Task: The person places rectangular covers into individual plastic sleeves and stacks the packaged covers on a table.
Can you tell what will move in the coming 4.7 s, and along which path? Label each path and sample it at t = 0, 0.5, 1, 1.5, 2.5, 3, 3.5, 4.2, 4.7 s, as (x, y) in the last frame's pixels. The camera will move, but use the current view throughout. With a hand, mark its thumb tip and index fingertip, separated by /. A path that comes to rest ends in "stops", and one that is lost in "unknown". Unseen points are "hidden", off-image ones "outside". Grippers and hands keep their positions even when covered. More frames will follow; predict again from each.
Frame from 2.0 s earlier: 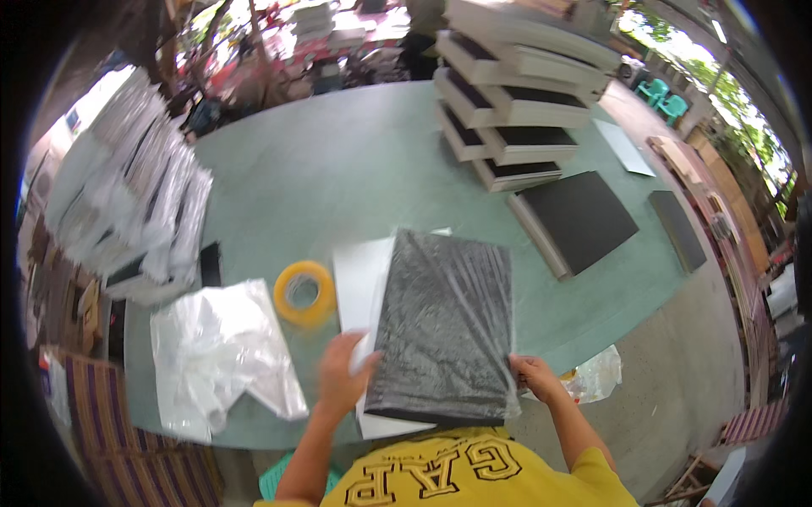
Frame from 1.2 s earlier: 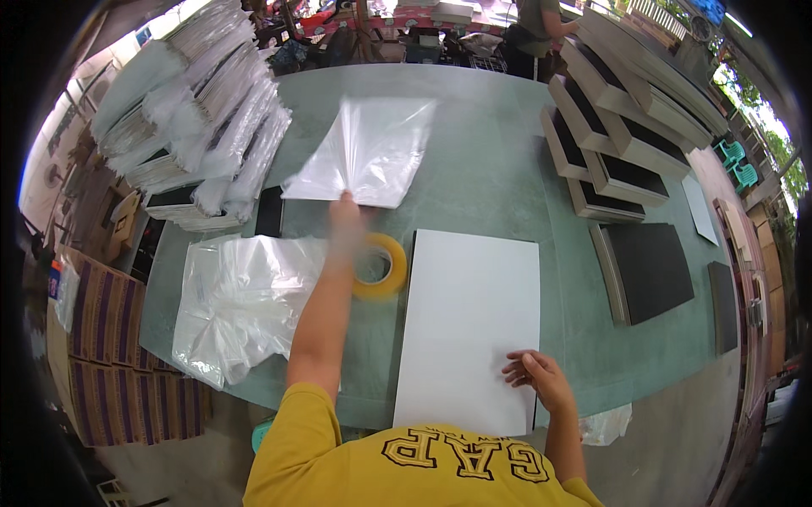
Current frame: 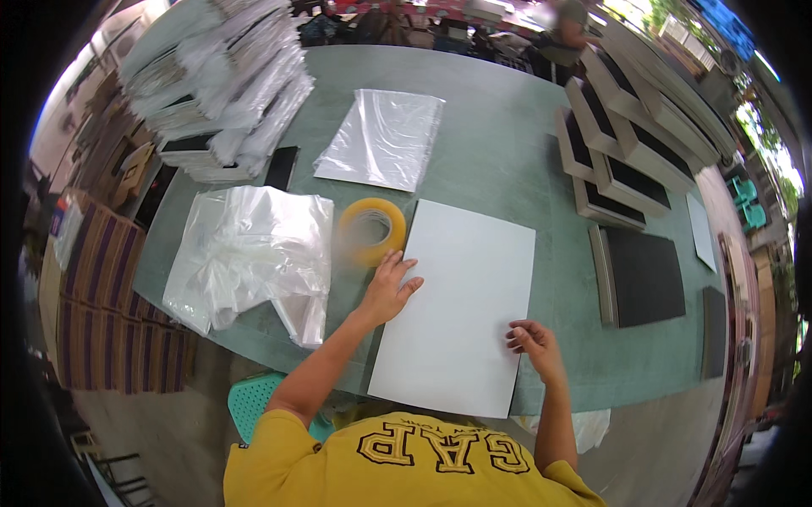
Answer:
clear plastic sleeve: hidden hidden hidden hidden (258, 268) (267, 266) (230, 250) (423, 298) (436, 295)
left hand: (415, 282)/(409, 264) (329, 183)/(332, 164) (320, 196)/(320, 190) (277, 397)/(292, 358) (274, 248)/(267, 247) (275, 242)/(268, 241) (149, 229)/(157, 221) (447, 297)/(439, 260) (407, 253)/(412, 249)
right hand: (517, 330)/(510, 328) (427, 207)/(427, 192) (403, 202)/(410, 203) (509, 224)/(510, 221) (400, 422)/(376, 397) (558, 488)/(546, 482) (438, 332)/(448, 305) (481, 343)/(473, 342) (500, 301)/(494, 305)

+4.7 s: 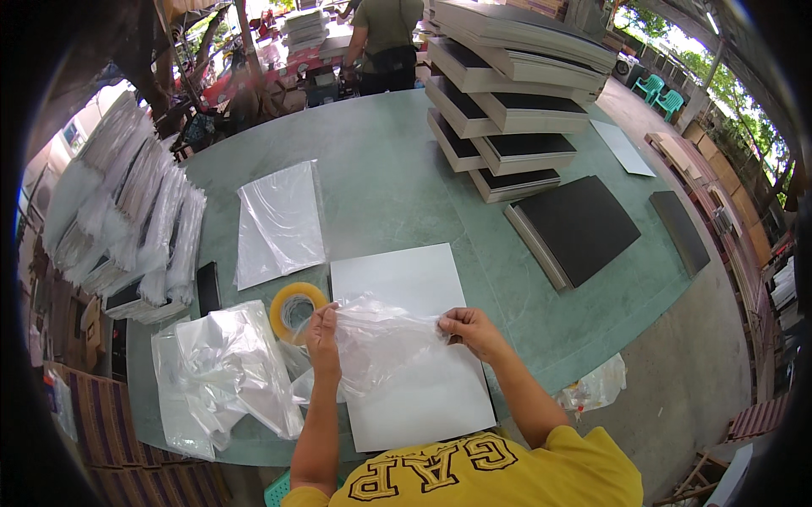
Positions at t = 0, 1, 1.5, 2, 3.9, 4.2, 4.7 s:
clear plastic sleeve: (378, 342) (370, 327) (403, 323) (483, 362) (528, 446) (523, 439) (521, 439)
left hand: (335, 316)/(340, 310) (390, 334)/(389, 341) (426, 337)/(420, 331) (464, 352)/(449, 348) (557, 426)/(556, 401) (557, 420)/(554, 398) (563, 407)/(554, 401)
right hand: (439, 323)/(437, 328) (448, 301)/(440, 307) (434, 322)/(427, 328) (486, 379)/(478, 379) (577, 429)/(565, 425) (570, 422)/(562, 416) (573, 418)/(561, 416)

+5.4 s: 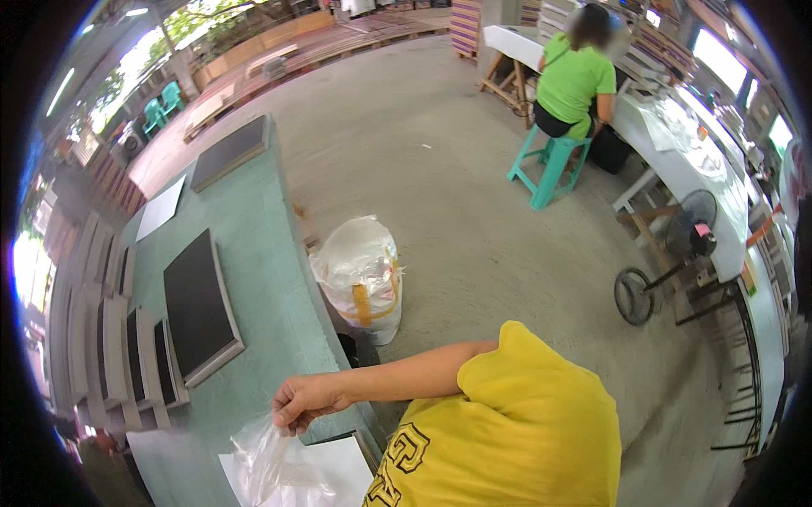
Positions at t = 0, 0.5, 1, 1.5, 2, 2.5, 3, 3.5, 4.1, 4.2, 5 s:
black-and-white rectangular cover: (332, 475) (332, 475) (332, 475) (332, 475) (332, 475) (342, 468) (317, 500) (306, 494) (302, 442) (300, 434) (374, 351)
clear plastic sleeve: (273, 466) (281, 494) outside outside outside (261, 502) outside (225, 506) (227, 430) (240, 425) (363, 312)
left hand: (250, 503)/(249, 501) (268, 495)/(269, 493) outside outside outside outside outside outside outside/(223, 493) outside/(240, 497) (334, 387)/(321, 396)
right hand: (271, 429)/(279, 432) (256, 476)/(232, 465) outside (343, 501)/(339, 496) (242, 502)/outside (237, 447)/(228, 453) (203, 462)/(197, 465) (212, 444)/(200, 435) (270, 362)/(255, 368) (303, 374)/(291, 376) (434, 359)/(447, 369)

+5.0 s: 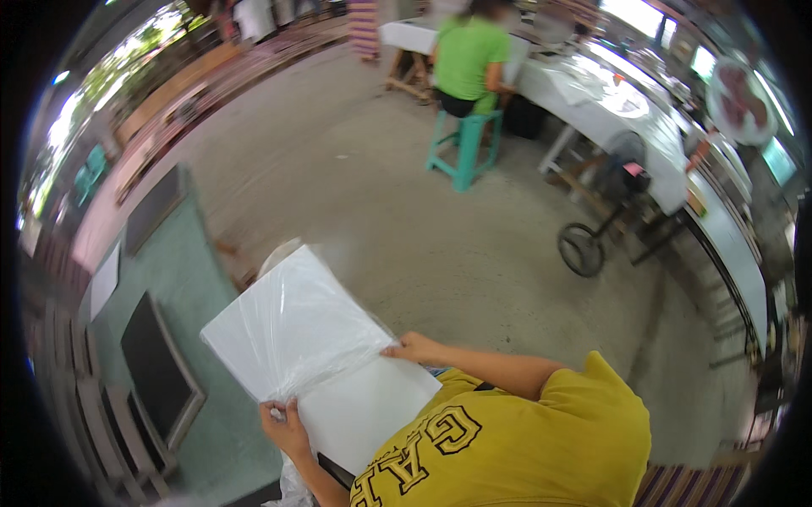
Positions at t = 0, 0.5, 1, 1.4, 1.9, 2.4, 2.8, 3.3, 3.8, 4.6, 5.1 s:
black-and-white rectangular cover: (327, 361) (340, 315) (387, 288) (373, 271) (411, 266) (390, 276) (392, 285) (412, 273) (399, 276) (380, 302) (391, 258)
clear plastic sleeve: (298, 324) (320, 272) (380, 251) (369, 236) (400, 228) (369, 241) (380, 252) (406, 247) (392, 248) (370, 272) (384, 228)
left hand: (290, 401)/(281, 412) (303, 356)/(288, 368) (350, 308)/(335, 316) (349, 300)/(335, 308) (356, 300)/(337, 297) (336, 322)/(323, 330) (352, 320)/(338, 326) (371, 312)/(357, 318) (359, 324)/(343, 334) (332, 342)/(320, 352) (330, 303)/(313, 298)
right hand: (378, 355)/(397, 361) (394, 307)/(409, 267) (425, 153)/(410, 156) (605, 221)/(593, 214) (455, 302)/(461, 248) (455, 288)/(453, 277) (599, 79)/(631, 84) (492, 113)/(512, 116) (442, 198)/(441, 199) (429, 165)/(432, 176) (434, 230)/(419, 234)

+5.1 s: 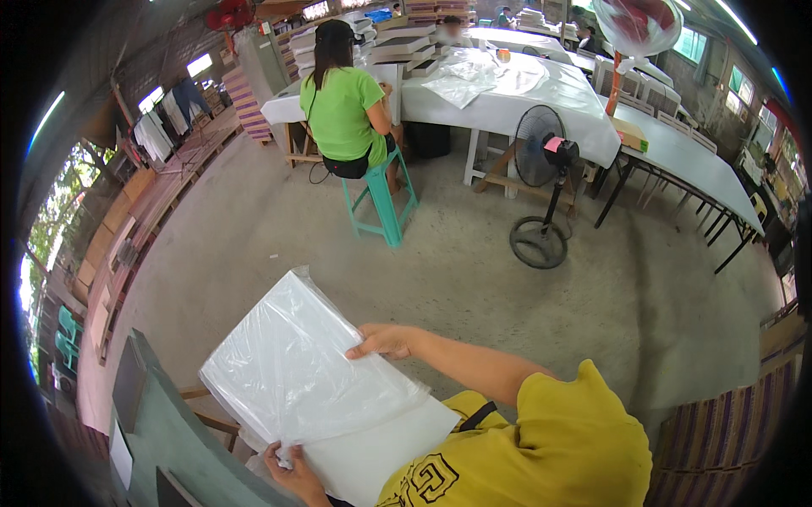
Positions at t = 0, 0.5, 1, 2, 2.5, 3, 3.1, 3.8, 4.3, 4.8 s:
black-and-white rectangular cover: (324, 390) (333, 391) outside outside outside outside outside hidden hidden hidden
clear plastic sleeve: (302, 368) (304, 370) outside outside outside outside outside hidden hidden hidden
left hand: (292, 449)/(276, 448) (317, 478)/(304, 478) outside outside outside outside outside unknown
right hand: (344, 358)/(339, 356) (359, 376)/(349, 371) (400, 498)/(380, 490) outside outside outside outside outside outside outside

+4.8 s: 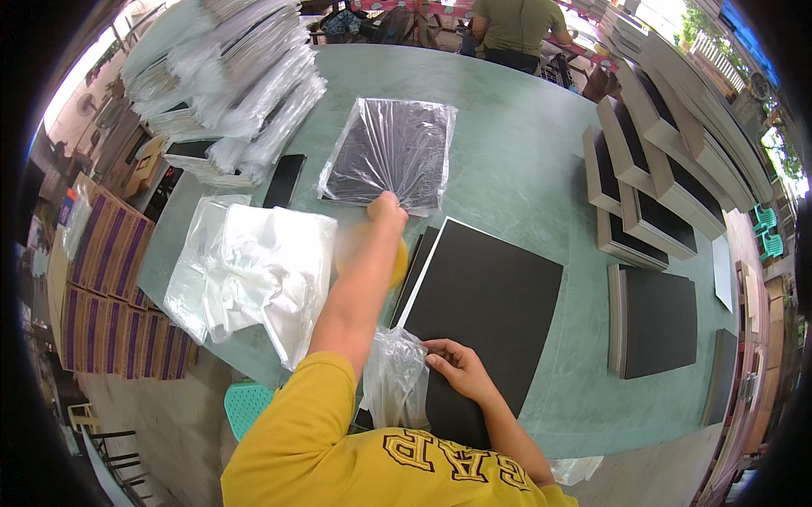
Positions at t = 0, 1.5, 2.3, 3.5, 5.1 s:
clear plastic sleeve: (396, 376) (435, 374) (454, 376) (465, 358) (528, 360)
left hand: (382, 192)/(377, 196) (474, 333)/(470, 299) (469, 339)/(472, 314) (428, 294)/(426, 280) (443, 402)/(442, 391)
right hand: (427, 359)/(420, 348) (498, 398)/(505, 396) (528, 393)/(531, 393) (567, 396)/(562, 396) (549, 417)/(557, 388)

